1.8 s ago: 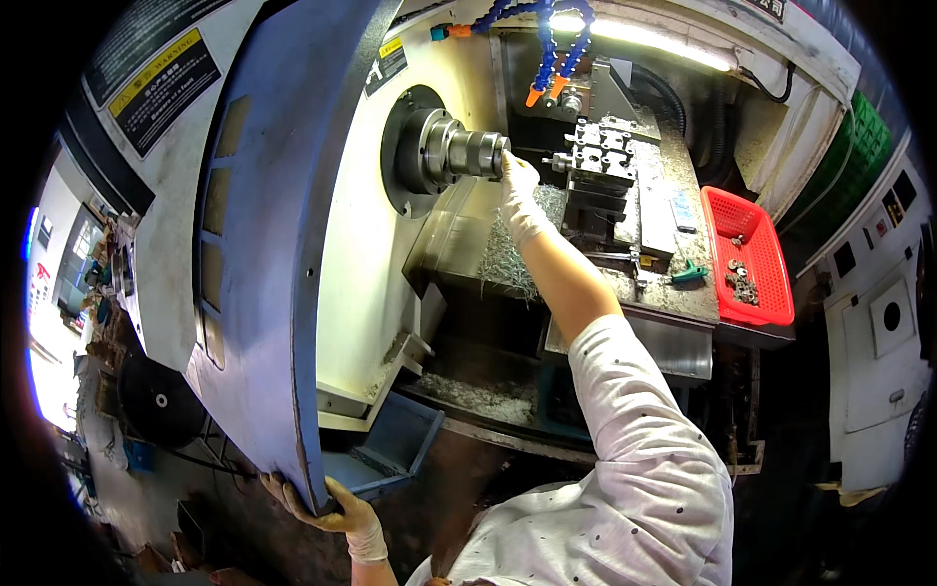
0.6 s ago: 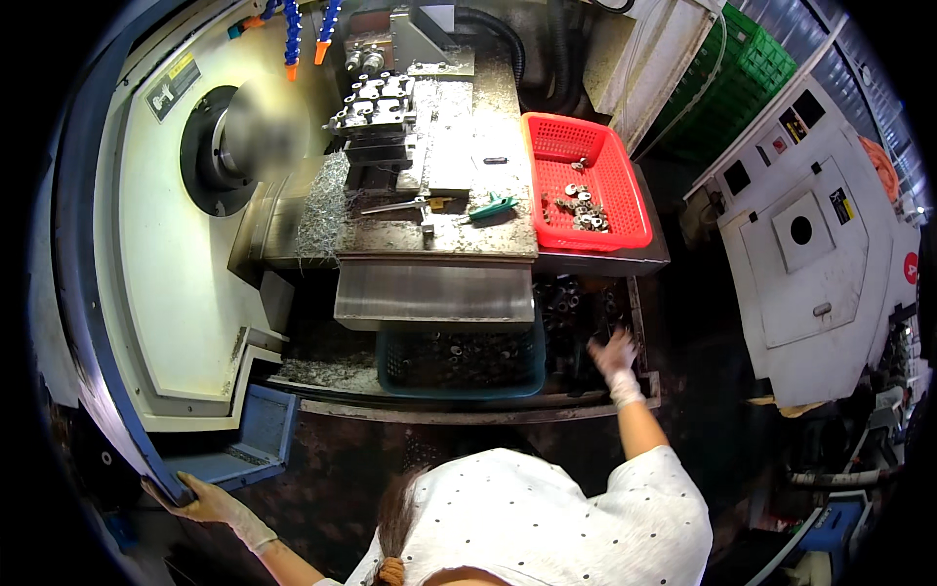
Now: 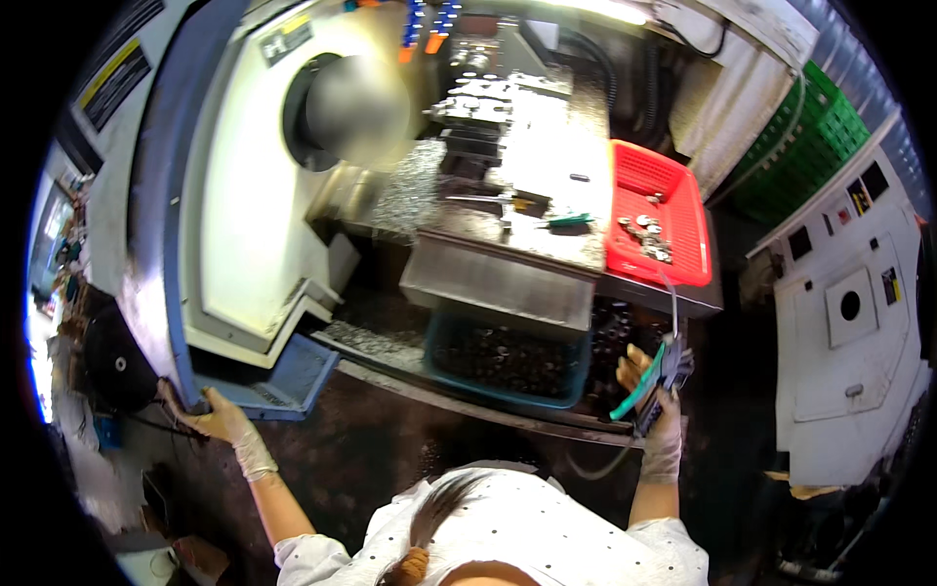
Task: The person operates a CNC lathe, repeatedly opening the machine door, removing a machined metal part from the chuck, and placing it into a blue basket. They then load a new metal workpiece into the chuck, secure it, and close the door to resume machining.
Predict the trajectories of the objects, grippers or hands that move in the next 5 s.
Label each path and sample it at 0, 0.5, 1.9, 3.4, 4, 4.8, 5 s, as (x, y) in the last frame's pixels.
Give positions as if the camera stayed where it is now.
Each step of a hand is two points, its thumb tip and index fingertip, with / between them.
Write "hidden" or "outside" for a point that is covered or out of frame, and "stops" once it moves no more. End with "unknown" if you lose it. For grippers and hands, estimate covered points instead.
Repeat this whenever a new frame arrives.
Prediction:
air blow gun with green trigger: (654, 381) (388, 155) (382, 150) hidden hidden hidden hidden
small round metal blank: hidden hidden hidden (427, 346) (404, 114) (389, 100) (392, 95)
left hand: (198, 389)/(162, 388) (208, 387)/(172, 380) (204, 382)/(165, 376) (198, 389)/(158, 389) (205, 395)/(167, 392) (109, 337)/(88, 327) (81, 235)/(78, 208)
right hand: (655, 380)/(633, 353) (403, 129)/(385, 144) (392, 120)/(385, 130) (452, 326)/(441, 342) (399, 116)/(403, 109) (390, 95)/(411, 97) (402, 93)/(427, 99)

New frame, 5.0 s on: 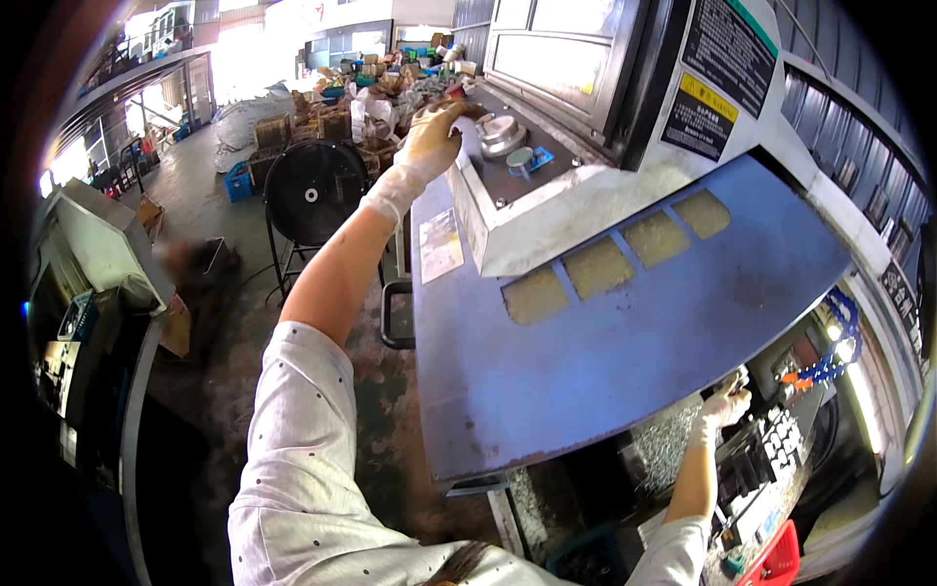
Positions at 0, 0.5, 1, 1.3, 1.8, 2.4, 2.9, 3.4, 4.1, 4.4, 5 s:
left hand: (448, 128)/(474, 106) (541, 214)/(519, 136) (345, 269)/(330, 237) (344, 546)/(330, 540) outside unknown
right hand: (734, 370)/(737, 389) (737, 369)/(738, 390) (560, 528)/(570, 514) unknown

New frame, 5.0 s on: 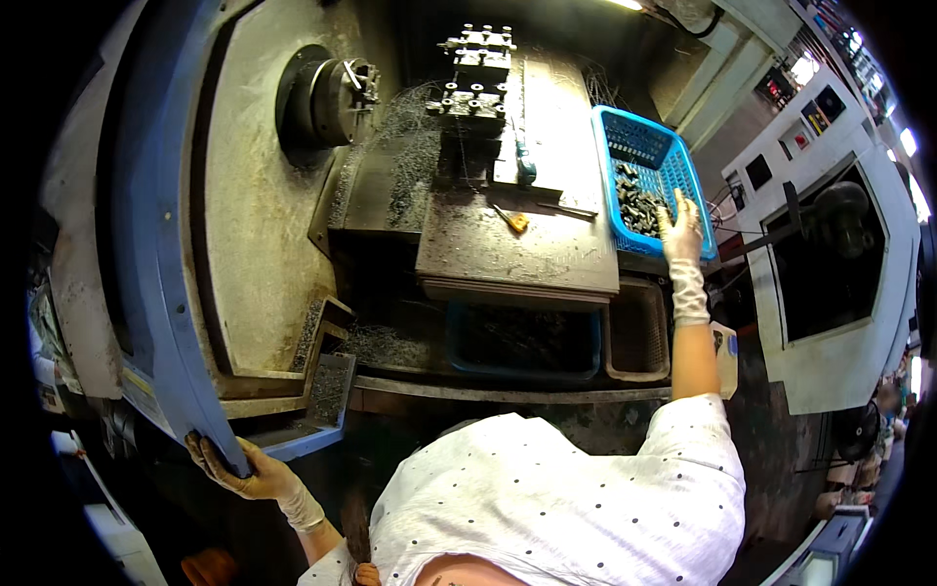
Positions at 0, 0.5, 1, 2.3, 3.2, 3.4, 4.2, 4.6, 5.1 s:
elongated metal workpiece: hidden hidden hidden (373, 93) (358, 72) (359, 74) (361, 87) stops
long thin metal swarf strand: hidden hidden hidden hidden hidden hidden hidden (474, 145) (335, 240)
left hand: (224, 444)/(197, 443) (216, 444)/(186, 447) (213, 451)/(181, 456) (248, 459)/(220, 460) (248, 470)/(208, 455) (128, 437)/(91, 434) (73, 324)/(42, 311) unknown
right hand: (656, 205)/(670, 195) (522, 342)/(526, 330) (503, 325)/(506, 324) (372, 108)/(374, 111) (354, 78)/(361, 74) (354, 87)/(364, 86) (456, 115)/(481, 123) (467, 130)/(478, 139) (353, 193)/(346, 202)

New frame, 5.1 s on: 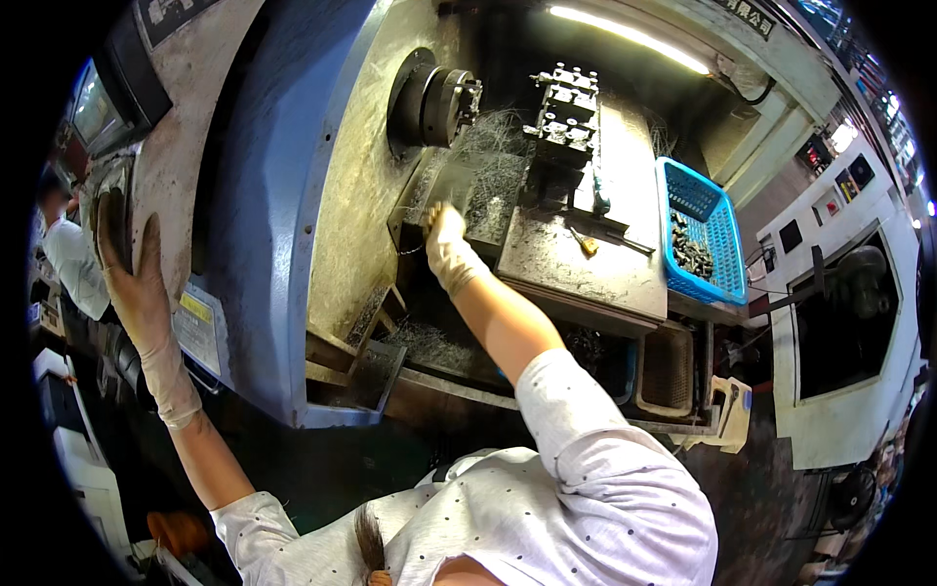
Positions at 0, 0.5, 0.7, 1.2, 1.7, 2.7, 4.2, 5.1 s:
long thin metal swarf strand: (411, 234) (460, 259) (464, 261) (476, 265) (476, 265) (476, 265) hidden hidden
teal-handled pliers: (600, 195) (600, 195) (600, 195) (619, 130) (544, 73) (603, 201) hidden hidden
left hand: (143, 216)/(108, 190) (142, 217)/(108, 191) (135, 226)/(104, 204) (133, 234)/(109, 208) (119, 270)/(90, 259) (139, 235)/(97, 213) unknown
right hand: (442, 195)/(435, 201) (437, 311)/(443, 298) (482, 299)/(481, 275) (611, 140)/(614, 128) (547, 65)/(547, 64) (604, 199)/(608, 177) (338, 475)/(337, 468) unknown

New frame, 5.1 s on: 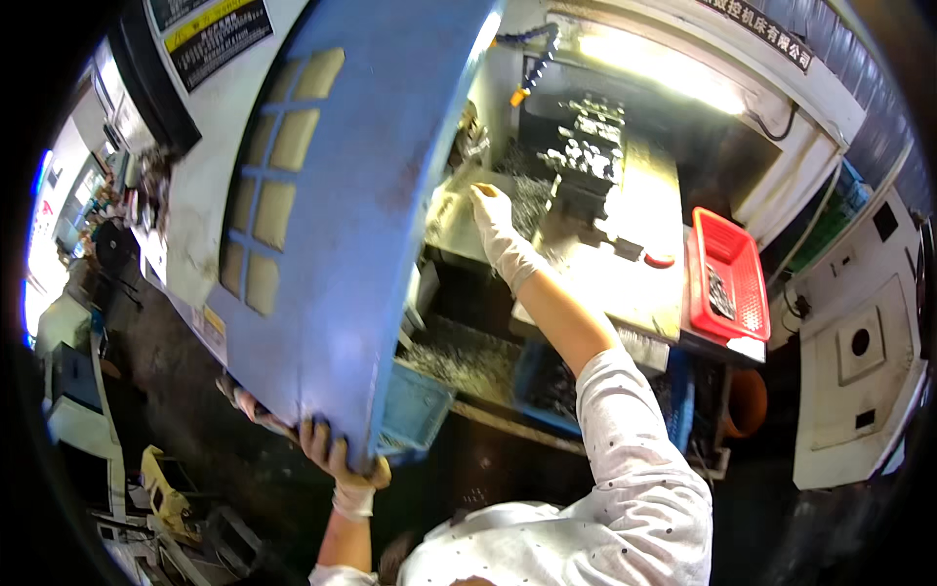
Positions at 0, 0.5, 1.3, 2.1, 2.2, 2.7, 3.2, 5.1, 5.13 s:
black air blow gun: hidden hidden (701, 414) (726, 438) (700, 435) (448, 213) (490, 200) hidden hidden
left hand: (377, 462)/(338, 440) (379, 477)/(336, 457) (327, 433)/(281, 426) (338, 436)/(296, 434) (349, 432)/(310, 430) (368, 425)/(334, 421) (371, 425)/(337, 421) (330, 421)/(288, 420) (331, 421)/(288, 421)
right hand: (472, 187)/(472, 188) (488, 151)/(491, 154) (696, 413)/(713, 401) (716, 441)/(718, 441) (700, 436)/(698, 434) (463, 181)/(458, 194) (496, 178)/(501, 193) (625, 396)/(620, 399) (624, 401)/(620, 405)

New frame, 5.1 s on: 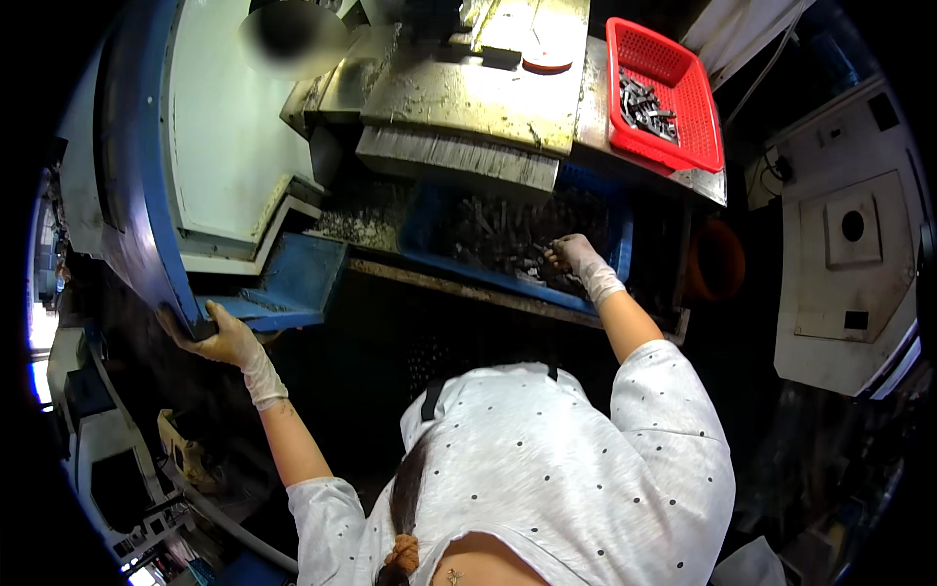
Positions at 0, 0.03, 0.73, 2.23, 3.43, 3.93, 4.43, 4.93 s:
flat metal lever blank: (552, 252) (553, 256) (337, 115) (344, 6) hidden hidden hidden hidden
left hand: (203, 303)/(162, 311) (204, 304)/(163, 313) (211, 309)/(172, 317) (256, 328)/(206, 334) (73, 232)/(52, 227) (69, 237)/(56, 209) (89, 189)/(54, 197) (197, 353)/(168, 346)
right hand: (552, 240)/(549, 244) (552, 246)/(548, 250) (359, 130)/(355, 140) (326, 18)/(346, 4) (354, 20)/(373, 8) (356, 20)/(370, 9) (277, 104)/(285, 96) (487, 293)/(485, 285)

